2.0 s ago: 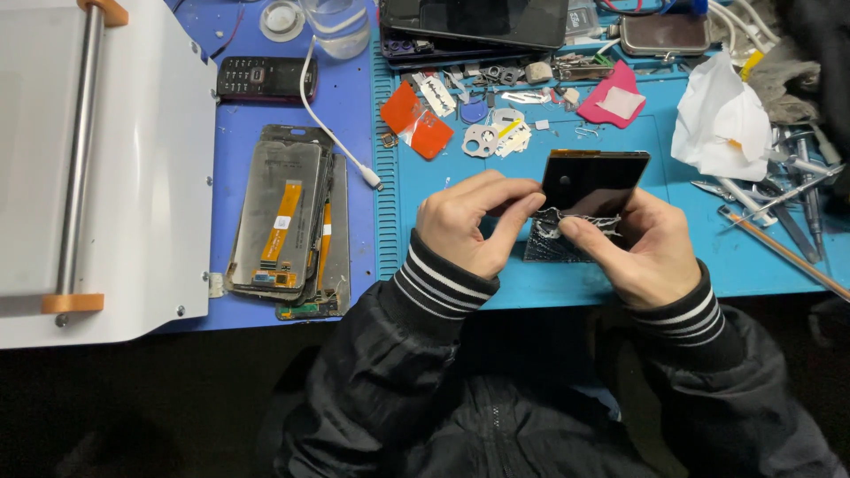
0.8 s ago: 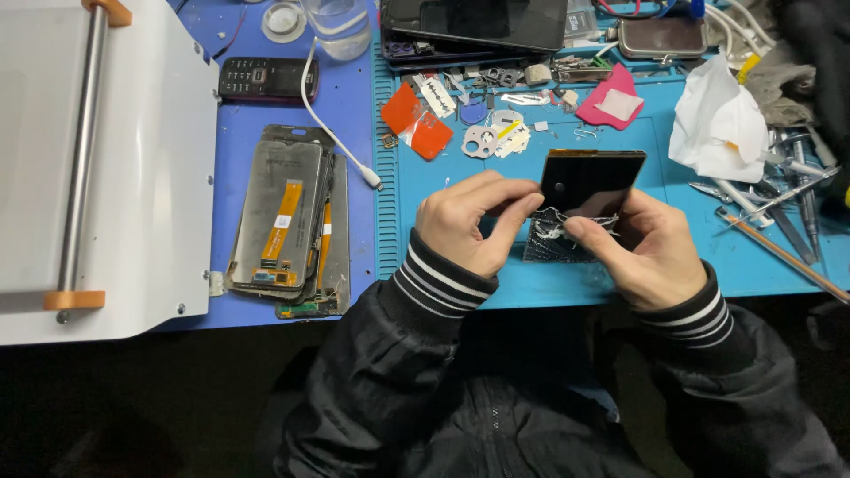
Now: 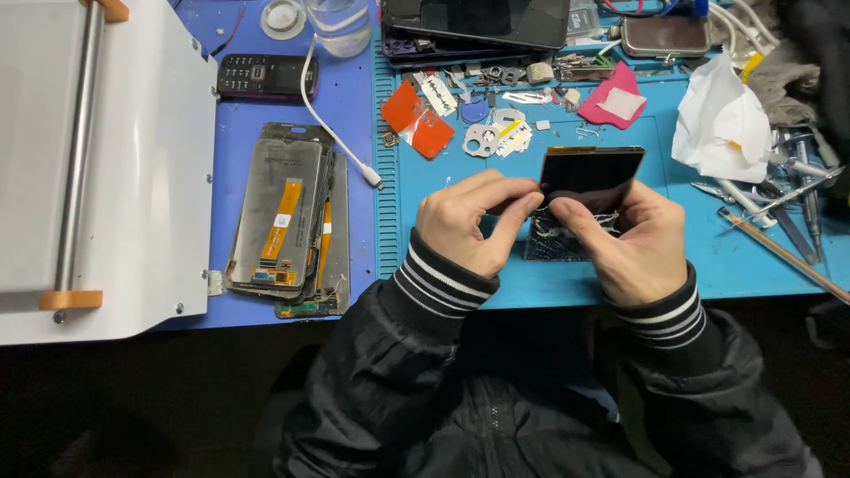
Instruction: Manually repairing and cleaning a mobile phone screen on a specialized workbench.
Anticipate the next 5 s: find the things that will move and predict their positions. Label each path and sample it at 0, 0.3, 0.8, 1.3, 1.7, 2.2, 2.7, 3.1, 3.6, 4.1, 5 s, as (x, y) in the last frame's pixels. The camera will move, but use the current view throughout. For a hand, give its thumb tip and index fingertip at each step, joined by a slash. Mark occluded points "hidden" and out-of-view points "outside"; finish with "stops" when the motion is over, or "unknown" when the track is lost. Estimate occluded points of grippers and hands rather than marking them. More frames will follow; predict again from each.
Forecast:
left hand: (533, 193)/(542, 194) (535, 192)/(543, 195) (531, 193)/(541, 194) (534, 195)/(545, 196) (533, 194)/(541, 197) (535, 198)/(544, 202) (529, 194)/(541, 201) (528, 193)/(538, 201) (528, 191)/(538, 200) (532, 195)/(540, 205) (544, 206)/(533, 216)
right hand: (559, 200)/(567, 199) (553, 226)/(570, 206) (554, 217)/(565, 205) (546, 211)/(558, 204) (550, 201)/(563, 198) (555, 201)/(565, 195) (551, 209)/(565, 191) (542, 224)/(562, 204) (544, 215)/(561, 200) stops

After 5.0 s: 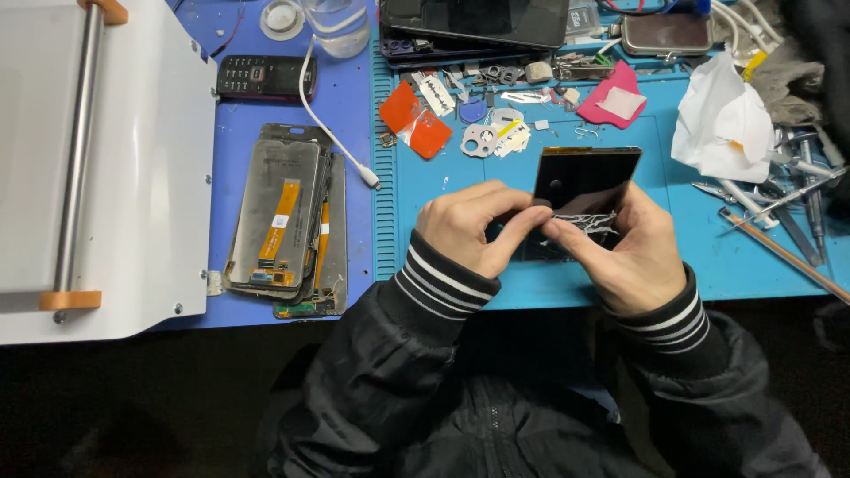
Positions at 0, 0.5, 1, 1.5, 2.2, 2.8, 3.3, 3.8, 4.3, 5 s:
left hand: (545, 206)/(534, 216) (535, 192)/(535, 210) (534, 198)/(536, 210) (535, 218)/(536, 207) (553, 239)/(544, 194) (553, 241)/(546, 194) (537, 212)/(539, 198) (538, 203)/(542, 203) (534, 221)/(538, 211) (537, 214)/(541, 208)

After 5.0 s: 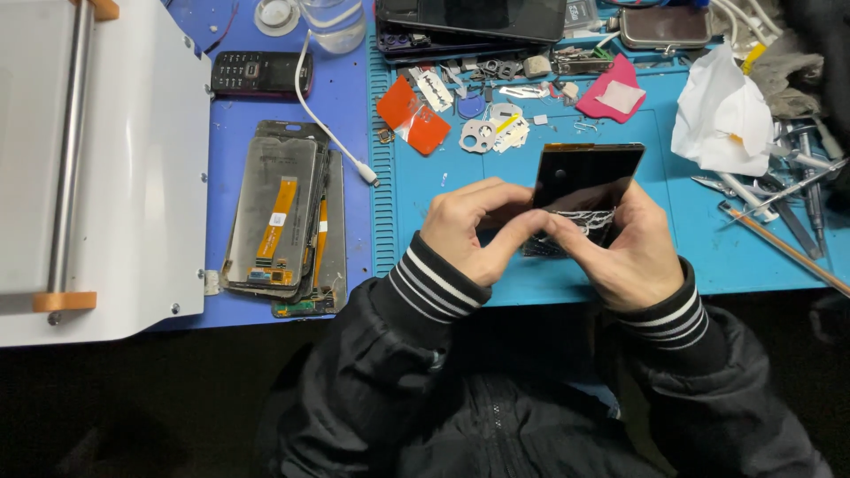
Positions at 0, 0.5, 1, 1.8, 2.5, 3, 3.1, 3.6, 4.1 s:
left hand: (538, 212)/(542, 205) (533, 217)/(545, 203) (530, 209)/(544, 208) (532, 194)/(536, 219) (536, 198)/(537, 214) (538, 201)/(532, 214) (538, 200)/(532, 212) (539, 202)/(535, 213) (550, 198)/(544, 214)
right hand: (547, 220)/(564, 197) (548, 213)/(566, 195) (549, 209)/(564, 193) (544, 223)/(565, 201) (553, 227)/(566, 204) (565, 209)/(568, 202) (562, 215)/(570, 205) (564, 211)/(567, 204) (568, 209)/(570, 212)

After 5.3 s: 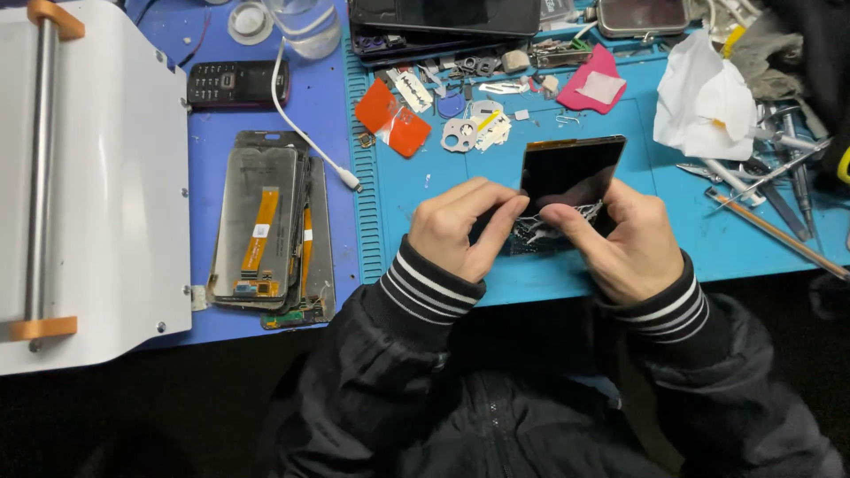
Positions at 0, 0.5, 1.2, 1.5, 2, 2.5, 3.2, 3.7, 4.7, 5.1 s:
right hand: (548, 206)/(555, 205) (556, 223)/(556, 192) (564, 205)/(561, 203) (570, 218)/(559, 203) (567, 215)/(563, 208) (570, 203)/(589, 216) (571, 207)/(568, 208) (580, 201)/(581, 211) (604, 200)/(600, 202) (596, 215)/(598, 206)

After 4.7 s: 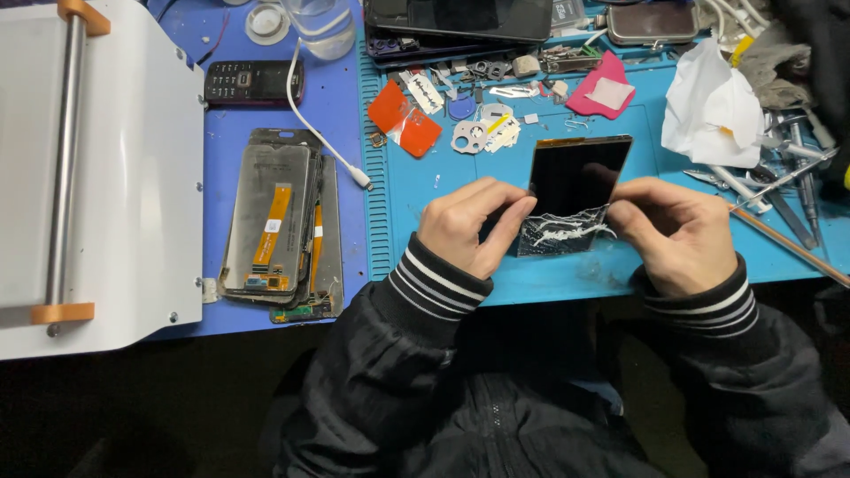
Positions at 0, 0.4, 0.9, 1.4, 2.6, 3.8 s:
right hand: (611, 203)/(607, 205) (603, 218)/(605, 210) (597, 218)/(600, 215) (601, 207)/(603, 216) (587, 211)/(590, 226) (580, 215)/(578, 221)

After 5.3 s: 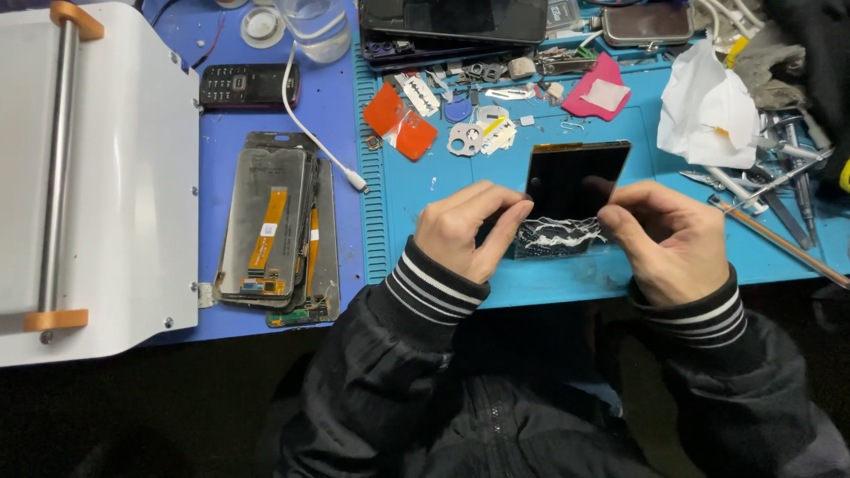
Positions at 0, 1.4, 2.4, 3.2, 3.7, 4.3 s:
right hand: (604, 207)/(606, 213) (592, 210)/(593, 214) (591, 241)/(591, 233) (586, 230)/(590, 228) (593, 217)/(593, 221) (592, 220)/(593, 221)

